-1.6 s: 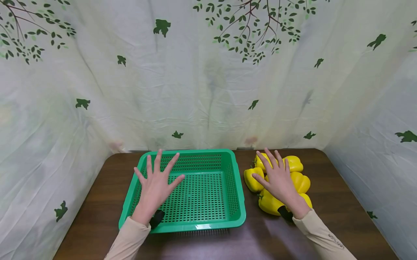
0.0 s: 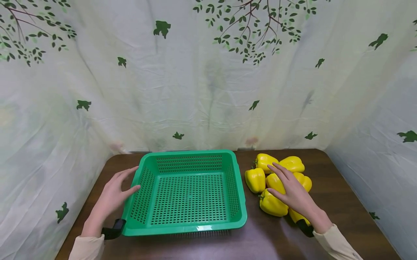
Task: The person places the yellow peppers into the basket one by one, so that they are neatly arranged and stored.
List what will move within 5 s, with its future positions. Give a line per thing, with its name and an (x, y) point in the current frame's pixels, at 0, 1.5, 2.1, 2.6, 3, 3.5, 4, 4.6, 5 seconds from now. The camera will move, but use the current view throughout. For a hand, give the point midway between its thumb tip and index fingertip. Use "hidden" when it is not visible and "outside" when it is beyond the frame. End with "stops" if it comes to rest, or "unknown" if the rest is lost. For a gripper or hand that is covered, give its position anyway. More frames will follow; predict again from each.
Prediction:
yellow bell pepper: (273, 204) (272, 202) (269, 206) (267, 207) (266, 207) (266, 206) (265, 203) (263, 196) (257, 185)
left hand: (133, 176) (137, 184) stops
right hand: (262, 178) (264, 200) (261, 201) (262, 205) (259, 206) (259, 204) (258, 200) (257, 192) (253, 184)

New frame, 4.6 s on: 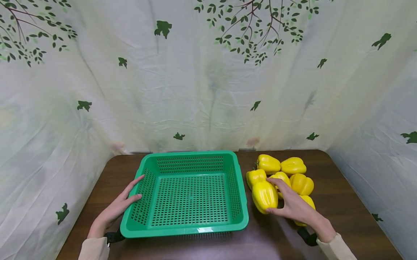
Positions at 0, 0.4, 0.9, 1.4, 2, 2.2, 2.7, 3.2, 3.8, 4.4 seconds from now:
yellow bell pepper: (265, 197) (259, 187) (248, 180) (232, 175) (213, 176) (208, 177) (198, 179) (185, 180) (175, 180) (171, 180)
right hand: (259, 194) (254, 186) (243, 178) (226, 173) (207, 174) (202, 176) (191, 177) (178, 178) (168, 178) (163, 178)

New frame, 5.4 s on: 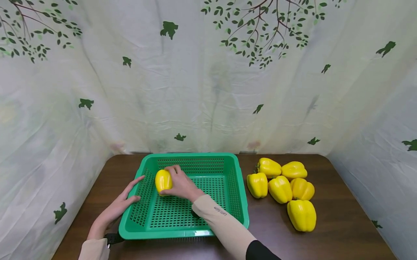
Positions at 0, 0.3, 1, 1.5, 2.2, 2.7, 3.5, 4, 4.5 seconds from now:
right hand: (156, 180) (156, 180) (157, 180) (163, 179) (174, 173) (187, 168) (210, 163) (224, 162) (240, 161)

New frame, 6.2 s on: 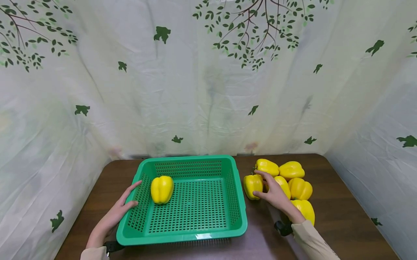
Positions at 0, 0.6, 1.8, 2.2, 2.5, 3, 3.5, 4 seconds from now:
yellow bell pepper: (253, 187) (254, 186) (253, 189) (252, 188) (252, 186) (253, 180) (248, 173) (235, 170)
right hand: (248, 181) (248, 183) (249, 188) (248, 187) (249, 185) (250, 178) (246, 171) (235, 168)

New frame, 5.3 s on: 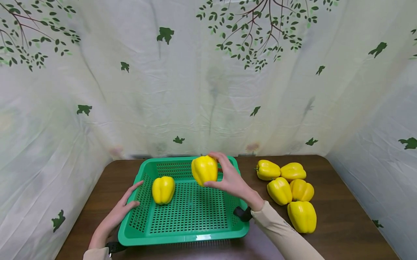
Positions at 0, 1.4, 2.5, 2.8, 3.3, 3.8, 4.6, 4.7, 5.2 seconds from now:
yellow bell pepper: (205, 170) (185, 177) (183, 181) (183, 183) (183, 185) (182, 185) stops
right hand: (200, 168) (178, 174) (174, 180) (174, 181) (173, 183) (173, 183) (174, 182) (174, 181) (175, 177)

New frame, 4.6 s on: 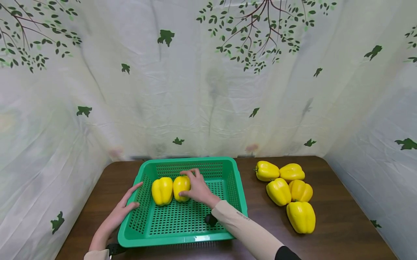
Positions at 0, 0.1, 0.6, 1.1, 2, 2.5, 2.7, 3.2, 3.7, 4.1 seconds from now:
right hand: (174, 183) (173, 182) (175, 178) (183, 174) (207, 166) (218, 166) (222, 167) (230, 168) (246, 164) (255, 165)

